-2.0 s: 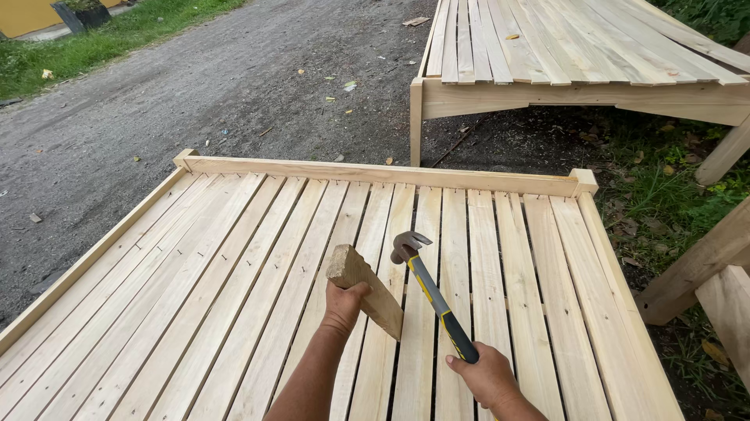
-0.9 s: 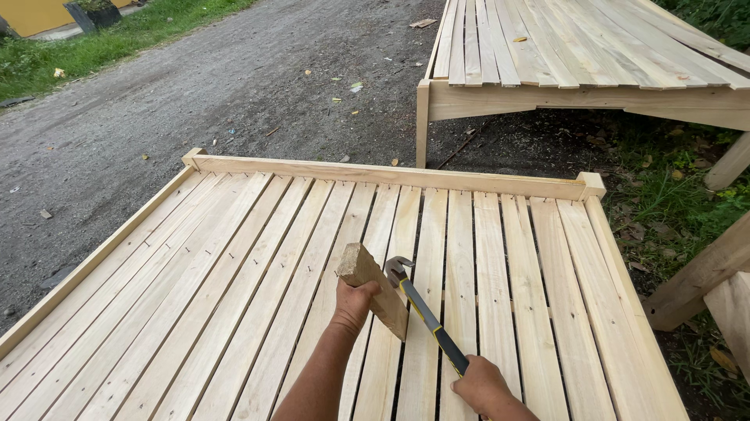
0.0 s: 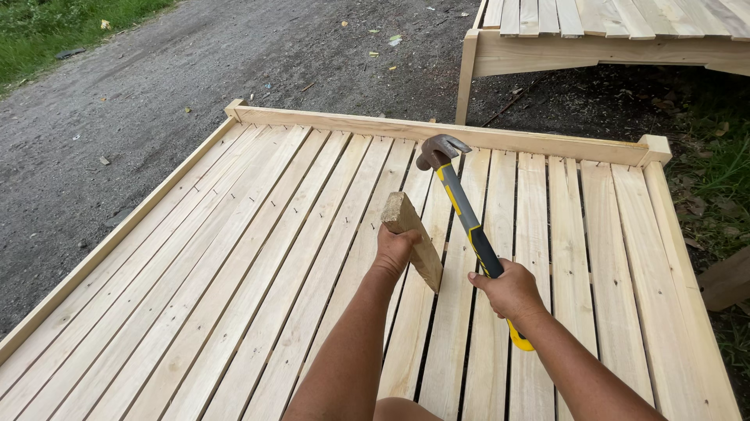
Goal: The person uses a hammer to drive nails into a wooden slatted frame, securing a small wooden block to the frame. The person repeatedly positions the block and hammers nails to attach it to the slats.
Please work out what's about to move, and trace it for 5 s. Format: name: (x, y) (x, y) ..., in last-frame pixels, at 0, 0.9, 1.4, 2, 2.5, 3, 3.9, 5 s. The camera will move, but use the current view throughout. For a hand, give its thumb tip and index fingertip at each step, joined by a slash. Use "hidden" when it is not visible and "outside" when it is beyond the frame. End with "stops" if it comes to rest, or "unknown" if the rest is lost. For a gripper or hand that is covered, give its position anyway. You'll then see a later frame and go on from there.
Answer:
claw hammer with yellow, gray and black handle: (466, 218) (478, 223) (473, 222) (467, 265) (467, 279) (474, 287) stops
small wooden block: (412, 240) (414, 241) (411, 242) (411, 241) (410, 241) (451, 235) (385, 221) (404, 227)
left hand: (420, 235)/(415, 219) (422, 237)/(417, 222) (418, 237)/(413, 221) (417, 237)/(414, 220) (417, 238)/(414, 225) (457, 258)/(454, 224) (396, 222)/(390, 191) (414, 236)/(410, 209)
right hand: (470, 277)/(485, 286) (470, 285)/(483, 294) (473, 285)/(487, 290) (479, 324)/(494, 322) (504, 345)/(499, 344) (489, 347)/(497, 348) stops

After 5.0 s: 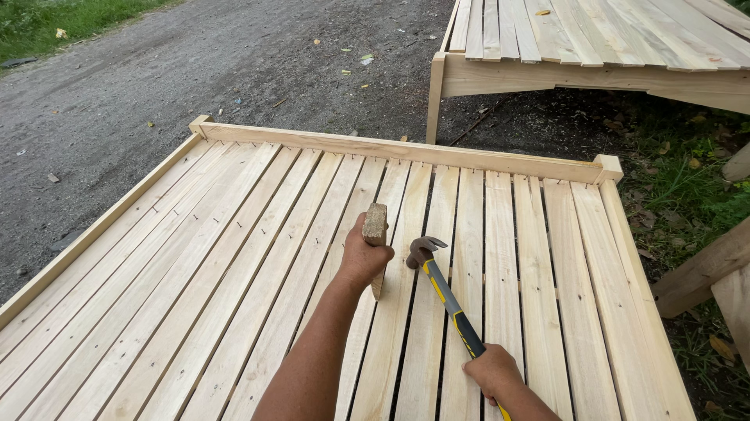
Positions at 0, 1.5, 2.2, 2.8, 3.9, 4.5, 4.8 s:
claw hammer with yellow, gray and black handle: (450, 302) (449, 304) (421, 298) (415, 252) (418, 289) (416, 290) (411, 270)
small wooden block: (376, 246) (348, 249) (347, 250) (350, 251) stops
left hand: (386, 255)/(382, 227) (349, 242)/(352, 221) (347, 243)/(347, 219) (351, 244)/(350, 219) (355, 241)/(357, 220) stops
right hand: (467, 367)/(476, 363) (461, 369)/(473, 363) (444, 361)/(455, 357) (422, 312)/(435, 314) (438, 348)/(449, 344) (437, 343)/(447, 334) (427, 326)/(442, 324)

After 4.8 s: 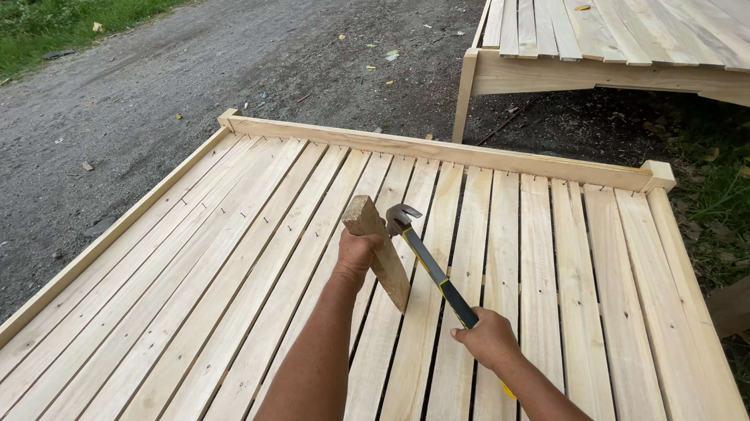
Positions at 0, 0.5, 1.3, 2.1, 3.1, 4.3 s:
claw hammer with yellow, gray and black handle: (436, 274) (444, 290) (448, 296) (448, 297) (439, 262) (408, 277)
small wooden block: (379, 251) (380, 252) (379, 251) (360, 239) (350, 257) (360, 257)
left hand: (379, 243)/(382, 223) (383, 243)/(383, 222) (383, 243)/(382, 221) (371, 239)/(367, 207) (355, 256)/(357, 234) (370, 260)/(365, 228)
right hand: (452, 333)/(467, 331) (461, 353)/(469, 348) (465, 360)/(474, 355) (465, 362)/(477, 353) (449, 326)/(462, 327) (435, 331)/(442, 326)

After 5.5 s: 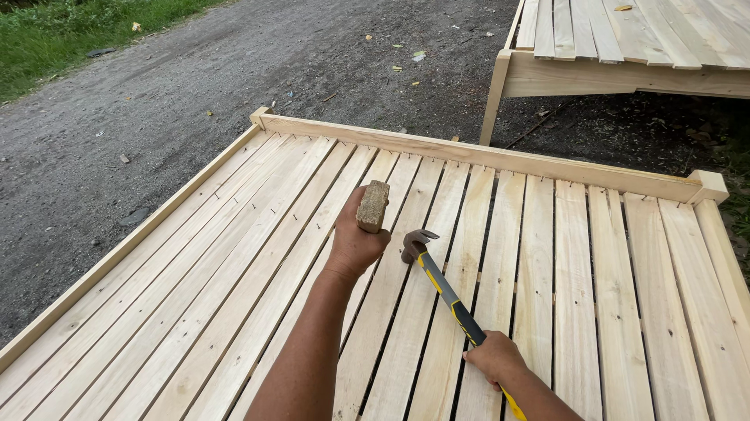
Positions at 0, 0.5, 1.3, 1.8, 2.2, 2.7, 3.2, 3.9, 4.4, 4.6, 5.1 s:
claw hammer with yellow, gray and black handle: (448, 294) (447, 295) (442, 263) (455, 278) (441, 251) (441, 251) (446, 284) (449, 289) (450, 293) (443, 289) (423, 291)
small wooden block: (371, 215) (330, 294) stops
left hand: (382, 236)/(379, 200) (351, 343)/(360, 296) (394, 324)/(391, 282) (398, 329)/(394, 282) (406, 334)/(394, 283) (408, 335)/(395, 284) (408, 335)/(393, 284) (409, 337)/(394, 284) (393, 322)/(362, 279) (390, 327)/(363, 280) (395, 329)/(368, 278)
right hand: (466, 357)/(477, 355) (466, 356)/(476, 353) (452, 322)/(467, 320) (467, 339)/(482, 337) (453, 310)/(465, 308) (453, 310)/(467, 311) (463, 343)/(476, 341) (467, 352)/(476, 351) (467, 354)/(478, 351) (458, 347)/(470, 345) (445, 350)/(457, 344)

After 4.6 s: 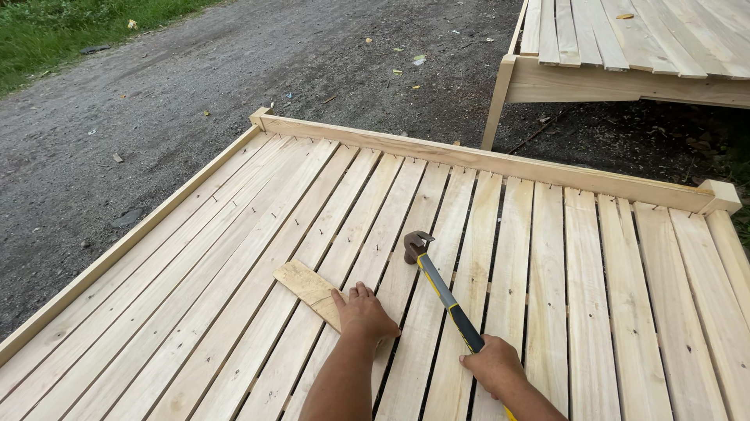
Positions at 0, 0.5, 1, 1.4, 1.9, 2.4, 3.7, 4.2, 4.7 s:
claw hammer with yellow, gray and black handle: (446, 297) (426, 300) (419, 232) (428, 279) (426, 279) (420, 249) (411, 232) (425, 278) (421, 278)
right hand: (462, 358)/(475, 355) (449, 360)/(460, 354) (422, 289)/(436, 291) (437, 339)/(449, 337) (436, 341)/(451, 339) (427, 313)/(440, 309) (419, 289)/(435, 294) (439, 337)/(453, 337) (444, 329)/(452, 324)

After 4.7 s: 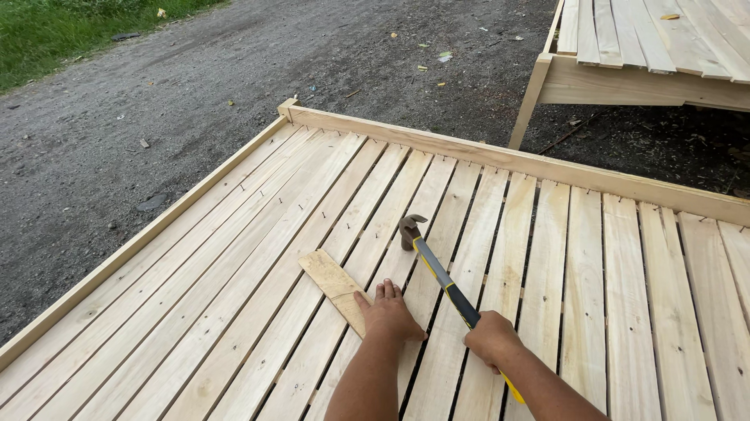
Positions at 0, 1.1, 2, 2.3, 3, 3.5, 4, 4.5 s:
claw hammer with yellow, gray and black handle: (443, 278) (444, 289) (422, 269) (417, 223) (415, 275) (422, 215) (420, 229) (417, 270)
small wooden block: (345, 295) (350, 306) (352, 308) stops
left hand: (423, 344)/(395, 285) (408, 322)/(370, 282) (413, 322)/(373, 277) (414, 323)/(376, 285) (415, 322)/(377, 279) stops
right hand: (465, 332)/(473, 326) (460, 348)/(472, 350) (430, 325)/(445, 326) (420, 279)/(434, 284) (434, 330)/(450, 334) (423, 274)/(434, 280) (427, 287)/(443, 287) (434, 328)/(447, 328)

